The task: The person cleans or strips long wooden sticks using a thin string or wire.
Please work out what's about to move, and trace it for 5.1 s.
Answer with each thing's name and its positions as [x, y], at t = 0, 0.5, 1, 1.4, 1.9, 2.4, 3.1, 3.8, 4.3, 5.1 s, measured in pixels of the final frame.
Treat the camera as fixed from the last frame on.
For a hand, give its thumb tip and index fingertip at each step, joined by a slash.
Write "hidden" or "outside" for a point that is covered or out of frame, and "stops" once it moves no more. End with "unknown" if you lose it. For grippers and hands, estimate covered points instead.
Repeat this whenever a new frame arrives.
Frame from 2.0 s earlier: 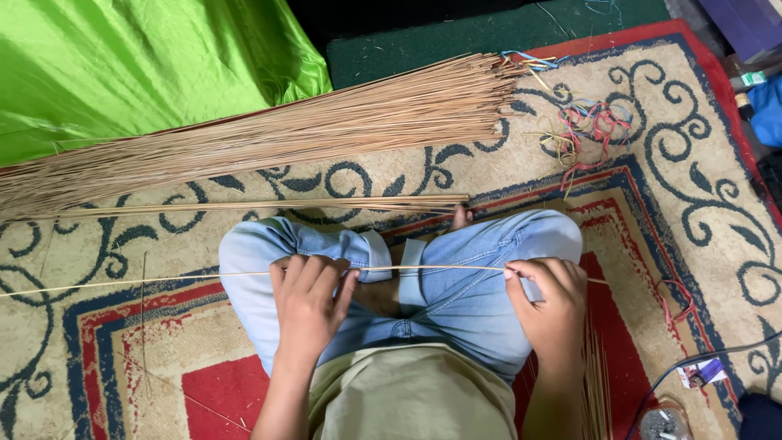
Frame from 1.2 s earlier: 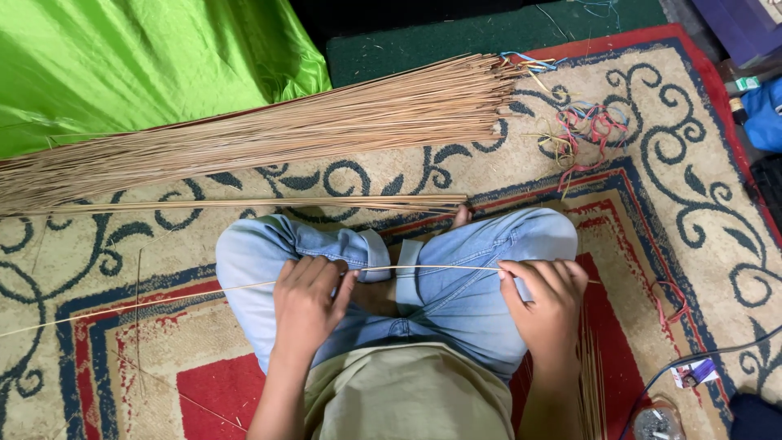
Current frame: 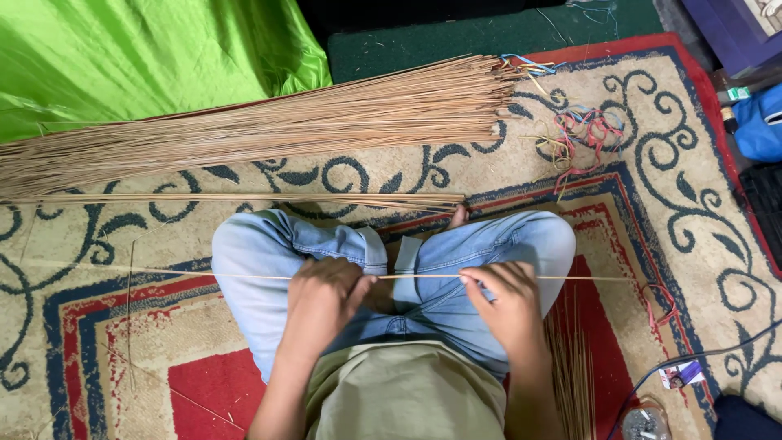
thin wooden stick: [381, 276] [361, 274] [357, 266] [368, 260] [395, 262] [378, 260] [363, 254] [271, 227] [253, 201] hidden
left hand: [375, 280]/[359, 287] [353, 278]/[339, 285] [343, 266]/[330, 274] [347, 266]/[337, 273] [339, 264]/[328, 273] [333, 263]/[324, 265] [352, 256]/[342, 260] [351, 223]/[343, 226] [317, 199]/[309, 198] [327, 207]/[315, 187]
right hand: [467, 276]/[461, 273] [476, 278]/[473, 275] [487, 276]/[484, 272] [523, 276]/[523, 269] [496, 275]/[498, 272] [493, 273]/[494, 270] [487, 257]/[484, 257] [445, 226]/[442, 225] [450, 204]/[449, 201] [431, 220]/[426, 193]

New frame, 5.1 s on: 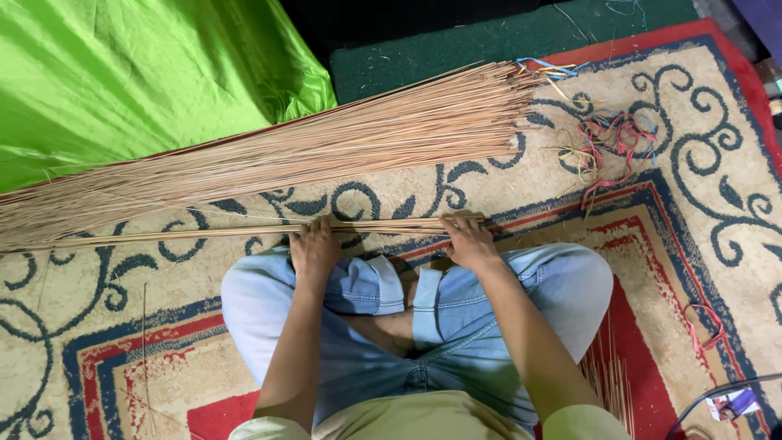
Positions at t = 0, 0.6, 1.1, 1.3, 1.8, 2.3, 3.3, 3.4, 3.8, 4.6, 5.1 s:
small bundle of wooden sticks: [269, 229] [267, 235] [267, 237] [267, 233] [260, 252] [265, 264] [265, 264] [265, 263] [266, 262] stops
left hand: [337, 242]/[324, 221] [339, 245]/[325, 227] [336, 243]/[324, 225] [330, 241]/[323, 212] [323, 246]/[319, 238] [328, 255]/[321, 250] [352, 257]/[331, 255] [351, 256]/[332, 255] [350, 254]/[332, 253] [366, 262]/[348, 257] [363, 256]/[343, 257]
right hand: [447, 252]/[441, 222] [453, 242]/[445, 228] [455, 243]/[447, 227] [445, 240]/[447, 229] [475, 247]/[491, 226] [492, 218]/[486, 220] [496, 211]/[488, 225] [498, 209]/[487, 212] [513, 204]/[489, 204] [532, 201]/[517, 203] [509, 200]/[484, 201]

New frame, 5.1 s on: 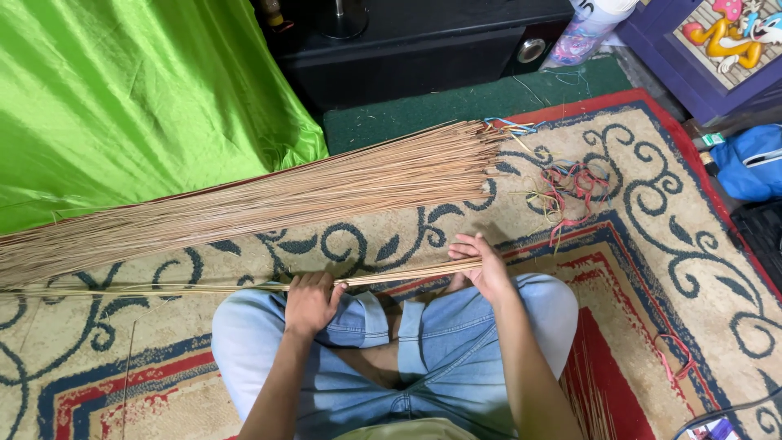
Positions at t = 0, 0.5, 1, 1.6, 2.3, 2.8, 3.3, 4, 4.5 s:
left hand: [349, 285]/[331, 287] [345, 280]/[331, 279] [341, 285]/[331, 284] [340, 275]/[333, 274] [359, 273]/[351, 267] [366, 269]/[354, 252] [340, 239]/[321, 221] [332, 239]/[320, 233] [329, 245]/[317, 235]
right hand: [479, 233]/[458, 235] [492, 230]/[485, 225] [463, 237]/[451, 242] [424, 265]/[438, 251] [427, 266]/[427, 262] [431, 268]/[433, 256] [427, 262]/[426, 244] [424, 259]/[426, 242] [424, 254]/[425, 236]

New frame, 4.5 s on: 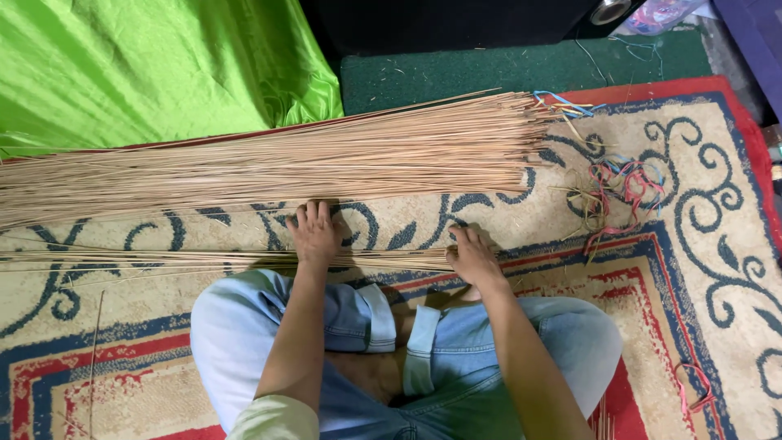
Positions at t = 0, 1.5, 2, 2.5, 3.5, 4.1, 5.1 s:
thin wooden stick: hidden [352, 222] [361, 223] [360, 224] [338, 218] [308, 365] [387, 393]
left hand: [337, 224]/[324, 212] [341, 228]/[328, 214] [357, 228]/[337, 204] [362, 228]/[340, 200] [326, 224]/[316, 212] [401, 359]/[383, 373] [383, 398]/[363, 408]
right hand: [447, 253]/[451, 230] [450, 250]/[455, 222] [454, 246]/[463, 218] [455, 241]/[467, 213] [502, 226]/[502, 225] [498, 361]/[497, 361] [485, 395]/[477, 395]

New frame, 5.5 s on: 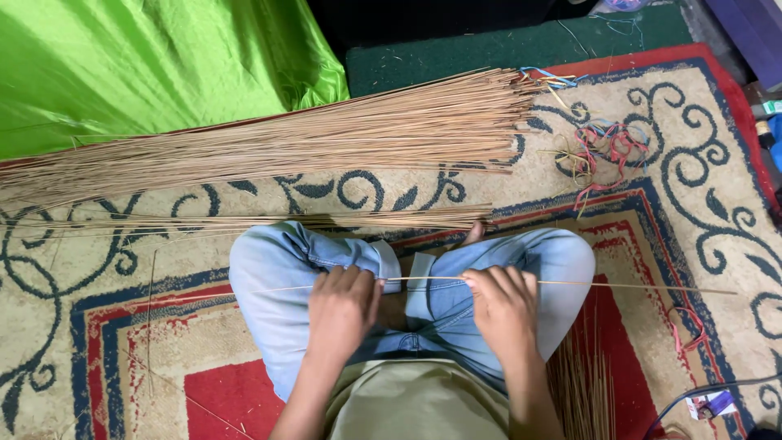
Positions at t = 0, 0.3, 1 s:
thin wooden stick: [403, 279] [426, 253] [444, 276]
left hand: [382, 281]/[369, 290] [343, 268]/[335, 279] [381, 278]/[374, 281]
right hand: [471, 279]/[464, 279] [515, 270]/[507, 265] [475, 280]/[473, 278]

